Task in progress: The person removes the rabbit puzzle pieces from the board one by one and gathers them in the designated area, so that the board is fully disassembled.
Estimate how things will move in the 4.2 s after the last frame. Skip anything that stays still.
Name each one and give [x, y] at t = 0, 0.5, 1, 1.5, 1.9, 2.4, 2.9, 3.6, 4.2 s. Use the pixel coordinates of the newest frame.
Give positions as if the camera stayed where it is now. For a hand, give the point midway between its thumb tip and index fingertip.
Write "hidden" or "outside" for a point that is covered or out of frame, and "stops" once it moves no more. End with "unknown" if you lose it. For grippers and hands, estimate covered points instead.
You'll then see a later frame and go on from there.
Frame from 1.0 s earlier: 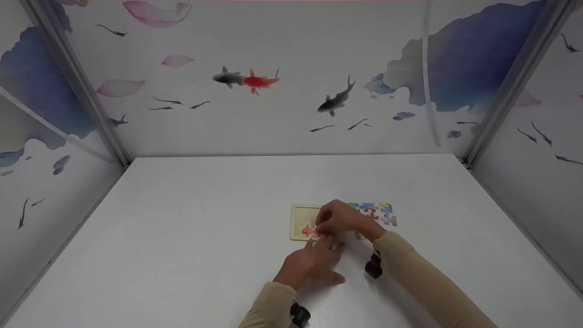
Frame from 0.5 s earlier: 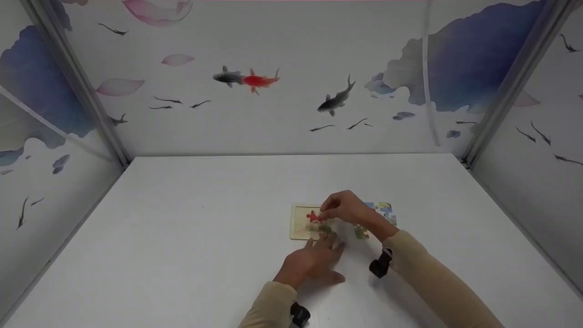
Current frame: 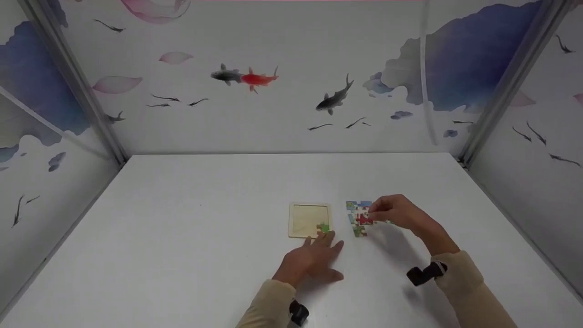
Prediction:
red puzzle piece: [363, 220] [372, 231] [369, 231] [370, 231] [370, 232] hidden hidden hidden [370, 232]
green corner puzzle piece: [322, 229] [322, 229] [322, 229] [322, 229] [322, 229] [322, 229] [317, 227] [318, 227] [341, 216]
right hand: [371, 214] [381, 224] [379, 227] [380, 226] [370, 223] [337, 219] [320, 224] [321, 222] [344, 211]

